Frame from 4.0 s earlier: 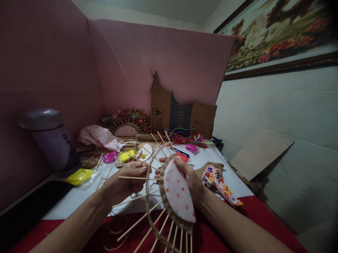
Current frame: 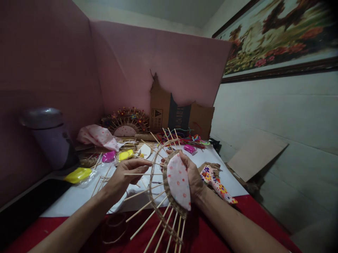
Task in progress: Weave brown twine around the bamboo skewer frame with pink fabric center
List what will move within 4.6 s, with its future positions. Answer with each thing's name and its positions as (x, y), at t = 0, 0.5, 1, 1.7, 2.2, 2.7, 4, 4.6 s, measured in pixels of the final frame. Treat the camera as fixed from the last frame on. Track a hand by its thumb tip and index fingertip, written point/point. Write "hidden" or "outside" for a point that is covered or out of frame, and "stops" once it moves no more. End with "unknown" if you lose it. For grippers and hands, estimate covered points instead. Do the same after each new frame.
bamboo skewer frame with pink fabric center: (170, 183) (171, 182) (170, 181) (171, 178) (174, 175) (178, 174) (180, 170) (177, 170)
brown twine strand: (115, 223) (116, 217) (102, 212) (148, 172) (150, 167) (152, 174) (155, 176) (154, 180)
left hand: (148, 167)/(152, 166) (148, 170)/(151, 165) (139, 167)/(144, 166) (145, 177)/(150, 176) (145, 176)/(151, 172) (148, 174)/(155, 173) (149, 181)/(155, 180) (151, 181)/(151, 181)
right hand: (181, 153)/(169, 153) (179, 154)/(172, 157) (180, 152)/(170, 155) (181, 152)/(173, 158) (185, 150)/(180, 156) (189, 149)/(182, 159) (190, 148)/(184, 153) (189, 148)/(185, 153)

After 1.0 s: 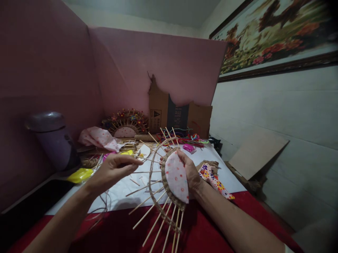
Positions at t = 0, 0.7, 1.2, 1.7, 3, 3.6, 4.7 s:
bamboo skewer frame with pink fabric center: (168, 179) (169, 176) (172, 173) (175, 171) (178, 168) (175, 168) (175, 169)
brown twine strand: (103, 207) (147, 170) (149, 165) (150, 172) (153, 174) (153, 177) (153, 170)
left hand: (138, 166)/(143, 164) (144, 175)/(149, 174) (144, 174)/(149, 171) (146, 172)/(153, 171) (147, 178)/(153, 178) (149, 179)/(150, 179) (149, 178)/(153, 179)
right hand: (177, 151)/(168, 153) (178, 150)/(170, 157) (183, 149)/(177, 154) (186, 148)/(179, 157) (187, 146)/(182, 152) stops

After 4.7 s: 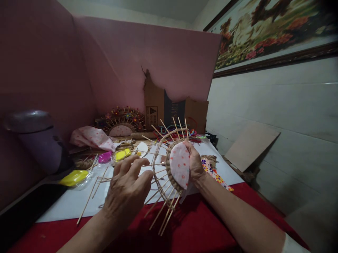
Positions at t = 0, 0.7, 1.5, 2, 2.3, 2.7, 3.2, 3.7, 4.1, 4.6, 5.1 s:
bamboo skewer frame with pink fabric center: (173, 165) (174, 165) (180, 161) (180, 163) (180, 161) (180, 159) (179, 157) (177, 159) (181, 157) (184, 157) (184, 155)
brown twine strand: (151, 167) (155, 174) (156, 176) (163, 177) (162, 180) (159, 180) (156, 178) (156, 179) (160, 178) (159, 179) (159, 186)
left hand: (147, 176)/(152, 177) (149, 180)/(154, 179) (147, 179)/(155, 173) (160, 189)/(168, 181) (158, 187)/(165, 180) (154, 185)/(162, 180) (151, 181)/(155, 180) (152, 189)/(158, 187) (151, 188)/(160, 182) (158, 196)/(169, 184) (159, 189)/(164, 178)
right hand: (184, 142)/(182, 148) (186, 142)/(183, 147) (189, 140)/(185, 144) (188, 141)/(183, 145) (190, 140)/(185, 144) (191, 139)/(185, 144) (193, 138)/(187, 141) (192, 139)/(188, 142) (195, 139)/(189, 142) stops

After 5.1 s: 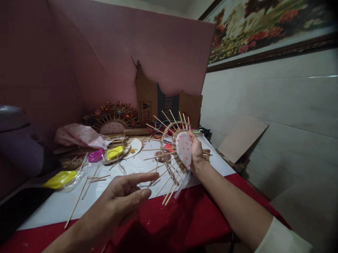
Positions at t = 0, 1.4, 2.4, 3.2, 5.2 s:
bamboo skewer frame with pink fabric center: (178, 150) (172, 156) (171, 147) (158, 139) (150, 140)
brown twine strand: (152, 183) (157, 194) (152, 169) (137, 171) (130, 170)
left hand: (152, 186)/(157, 174) (159, 192)/(164, 181) (159, 176)/(158, 167) (131, 153)/(129, 157) (121, 147)/(125, 152)
right hand: (190, 132)/(183, 135) (184, 138)/(180, 140) (193, 136)/(182, 138) (166, 142)/(169, 144) unknown

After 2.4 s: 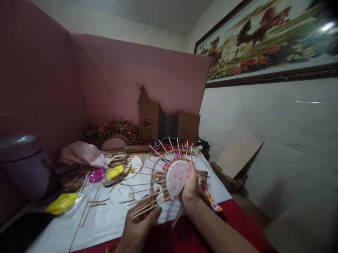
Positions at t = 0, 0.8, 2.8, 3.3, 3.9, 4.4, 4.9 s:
bamboo skewer frame with pink fabric center: (172, 174) (160, 165) (152, 166) stops
brown twine strand: (154, 198) (140, 200) (133, 198) (135, 199) (136, 198) (134, 197) (133, 199)
floral hot glue gun: (208, 195) (208, 195) (208, 195) (208, 195) (208, 195) (203, 187) (199, 179)
left hand: (161, 207)/(159, 196) (134, 181)/(133, 184) (126, 174)/(128, 178) (126, 175)/(127, 179) (128, 176)/(127, 180) (127, 176)/(125, 179) (127, 176)/(122, 182)
right hand: (192, 162)/(182, 163) (167, 169)/(169, 169) unknown

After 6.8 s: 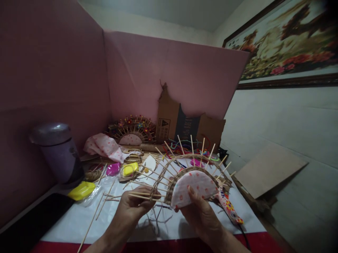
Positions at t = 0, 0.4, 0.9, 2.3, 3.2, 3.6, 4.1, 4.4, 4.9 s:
bamboo skewer frame with pink fabric center: (192, 178) (189, 179) (187, 183) (187, 183) (186, 184) stops
brown twine strand: (156, 213) (150, 216) (150, 227) (162, 242) (159, 247) (157, 250) (150, 252) (154, 250) (156, 251)
left hand: (157, 201)/(159, 198) (159, 203)/(162, 198) (159, 204)/(159, 207) (152, 199)/(153, 191) (149, 197)/(153, 192) (151, 199)/(153, 195) (156, 200)/(155, 197) (154, 201)/(153, 201) (150, 197)/(151, 192)
right hand: (189, 188)/(182, 185) (188, 189)/(181, 189) (188, 194)/(178, 195) (187, 191)/(178, 193) (186, 194)/(178, 194) stops

